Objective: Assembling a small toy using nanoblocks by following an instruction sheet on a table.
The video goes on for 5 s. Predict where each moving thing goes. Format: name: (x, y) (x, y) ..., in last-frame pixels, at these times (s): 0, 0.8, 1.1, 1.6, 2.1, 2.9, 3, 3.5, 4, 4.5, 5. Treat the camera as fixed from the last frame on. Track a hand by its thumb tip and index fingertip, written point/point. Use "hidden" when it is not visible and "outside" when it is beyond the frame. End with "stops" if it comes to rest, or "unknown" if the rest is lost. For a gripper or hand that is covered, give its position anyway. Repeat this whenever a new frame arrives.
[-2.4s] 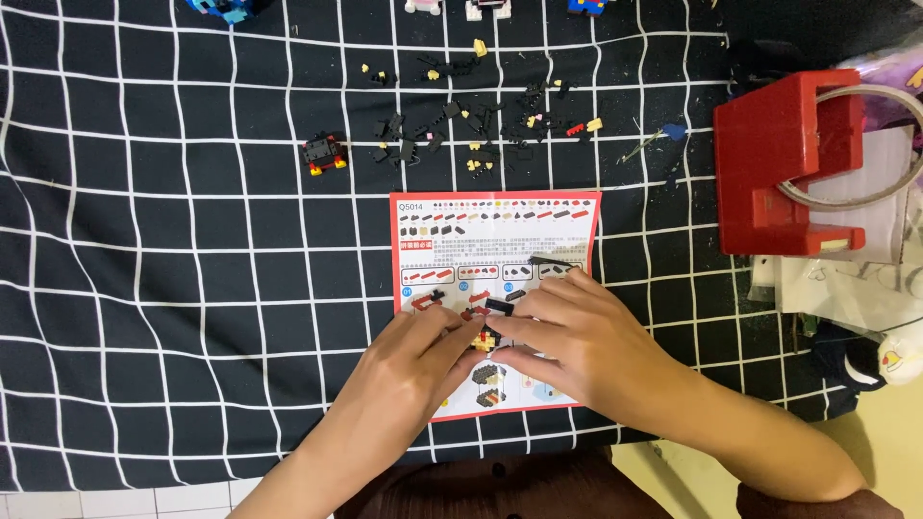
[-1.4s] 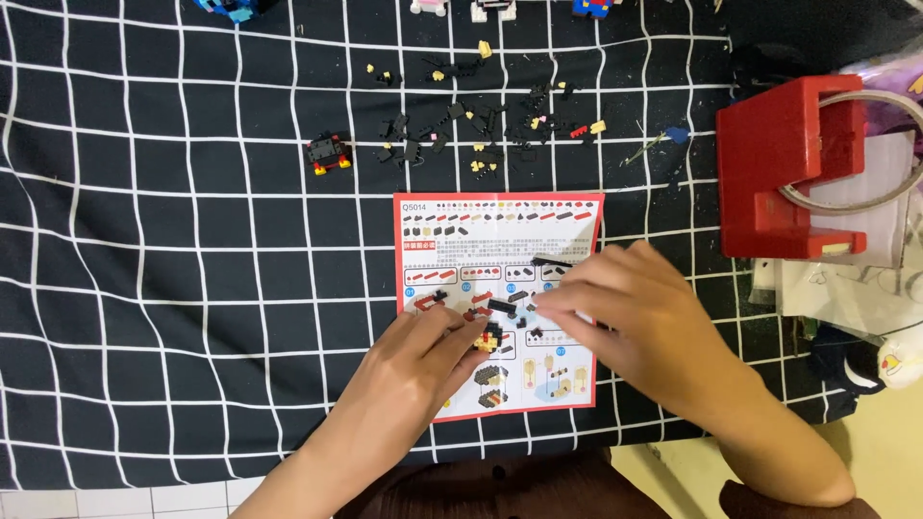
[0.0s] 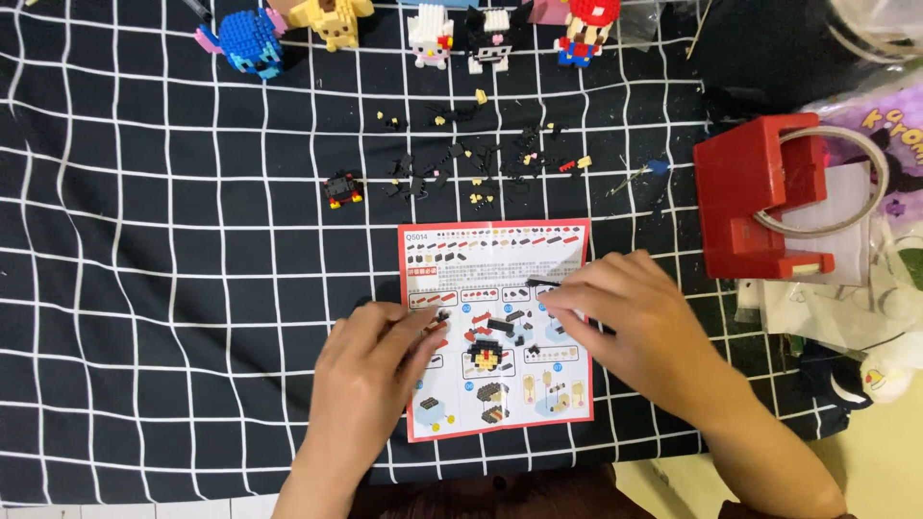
long black nanoblock brick: (500, 326) (500, 326) (500, 326) (500, 326) (500, 326) (500, 326) (500, 326) (500, 326) (500, 326) (489, 333) (478, 341)
left hand: (438, 335)/(431, 309) (492, 366)/(490, 365) (492, 374)/(486, 361) (489, 392)/(488, 331) (493, 382)/(495, 329) (488, 376)/(497, 327) (486, 376)/(495, 326) (483, 372)/(492, 324) (482, 373)/(491, 324) (480, 374)/(487, 326) (472, 379)/(461, 326)
right hand: (556, 320)/(542, 304) (518, 373)/(506, 364) (519, 362)/(508, 361) (513, 359)/(506, 360) (512, 360)/(508, 361) (505, 355)/(503, 363) (504, 357)/(500, 362) (503, 365)/(490, 358) (493, 359)/(499, 365) (491, 337)/(498, 336) (502, 339)/(491, 332)

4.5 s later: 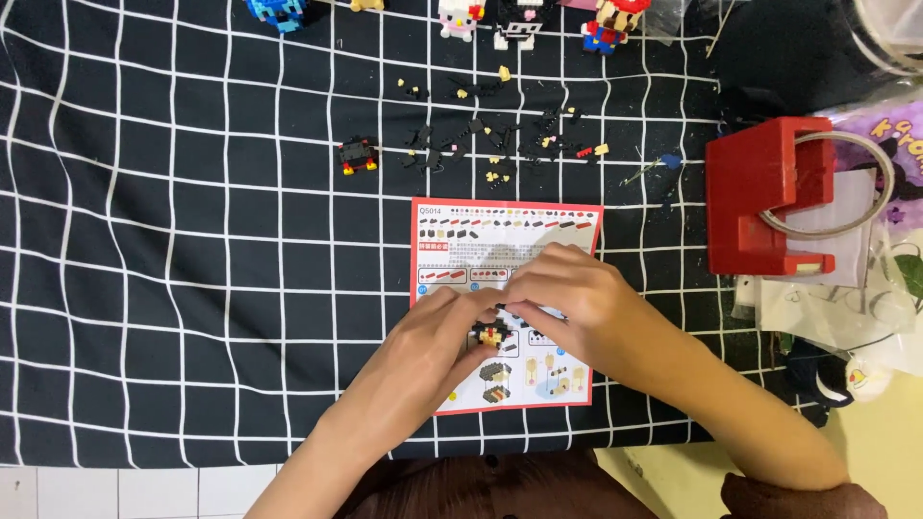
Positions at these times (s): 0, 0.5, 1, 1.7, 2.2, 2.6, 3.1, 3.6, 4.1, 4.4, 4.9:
long black nanoblock brick: (501, 312) (490, 318) (479, 325) (479, 322) (479, 323) (480, 323) (481, 325) (481, 324) (483, 324) (484, 325) (487, 317)
left hand: (491, 351)/(503, 303) (482, 356)/(475, 301) (480, 353)/(476, 305) (481, 350)/(478, 302) (481, 350)/(464, 325) (482, 349)/(469, 299) (484, 350)/(475, 292) (481, 343)/(469, 296) (482, 351)/(473, 297) (482, 350)/(466, 299) (482, 351)/(464, 299)
right hand: (505, 315)/(512, 314) (513, 318)/(503, 310) (491, 333)/(487, 328) (490, 333)/(483, 330) (488, 329)/(486, 336) (490, 327)/(488, 337) (491, 319)/(487, 328) (494, 315)/(492, 329) (493, 317)/(489, 328) (499, 319)/(489, 328) (501, 314)/(484, 307)

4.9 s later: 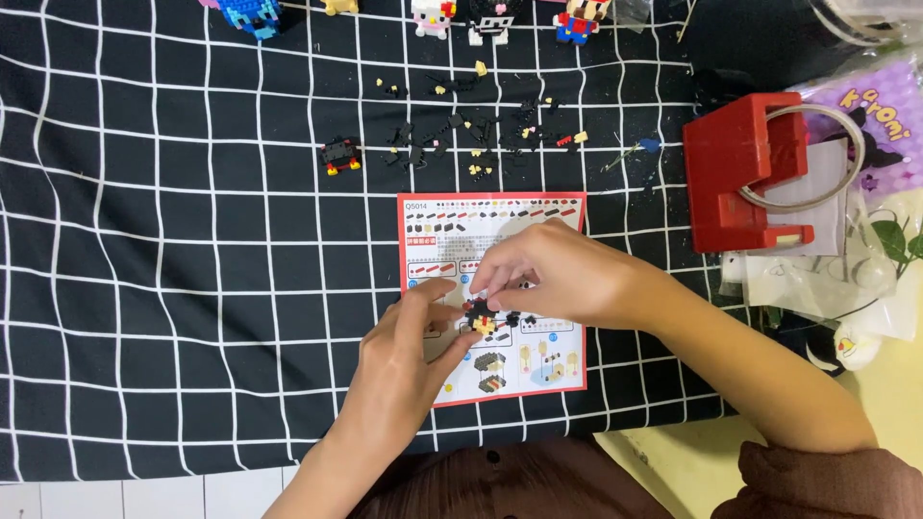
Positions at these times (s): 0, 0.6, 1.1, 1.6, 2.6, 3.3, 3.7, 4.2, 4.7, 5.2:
left hand: (474, 340)/(452, 290) (475, 338)/(457, 292) (473, 339)/(456, 288) (473, 338)/(459, 292) (475, 336)/(458, 293) (476, 332)/(465, 300) (479, 336)/(467, 297) (483, 337)/(478, 291) stops
right hand: (490, 303)/(474, 297) (488, 307)/(474, 312) (488, 306)/(474, 311) (483, 308)/(475, 314) (483, 309)/(480, 316) (484, 308)/(482, 315) (521, 334)/(501, 313) (508, 326)/(507, 329) (510, 321)/(512, 318) (512, 322)/(511, 321)

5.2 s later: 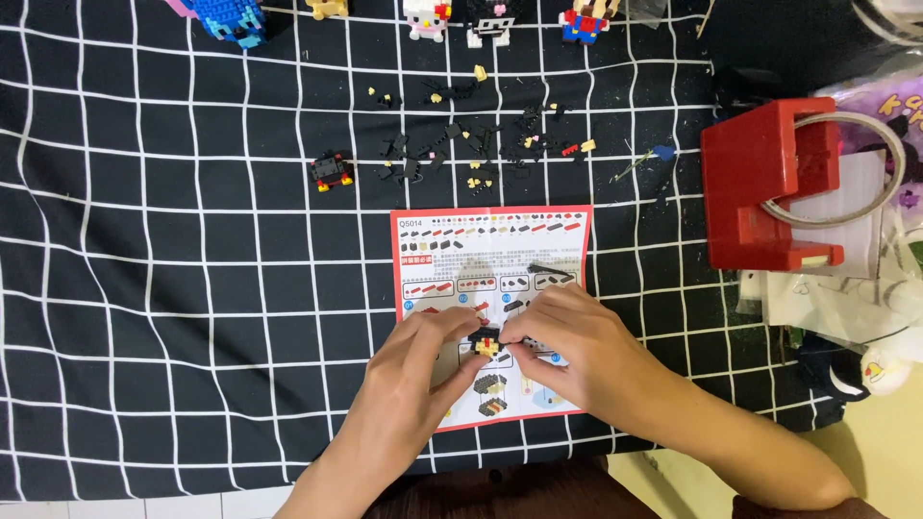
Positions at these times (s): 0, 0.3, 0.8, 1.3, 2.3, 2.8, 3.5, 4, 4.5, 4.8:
right hand: (511, 347)/(509, 348) (508, 344)/(503, 343) (512, 356)/(502, 339) (510, 348)/(502, 340) (509, 347)/(498, 338) (519, 348)/(512, 332) (529, 340)/(517, 334) (543, 333)/(535, 325) (588, 293)/(576, 285) (582, 304)/(572, 294)

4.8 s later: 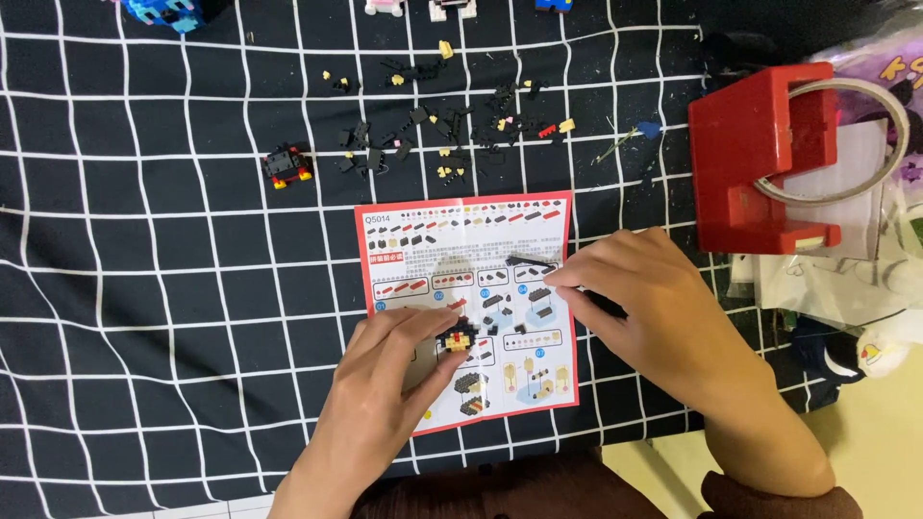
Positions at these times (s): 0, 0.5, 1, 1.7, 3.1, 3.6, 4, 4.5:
tiny black nanoblock brick: (492, 330) (492, 330) (492, 330) (477, 330) (467, 328) stops
right hand: (562, 298)/(551, 288) (553, 290)/(550, 270) (503, 344)/(495, 323) (484, 335)/(482, 327) (472, 338)/(469, 333) stops

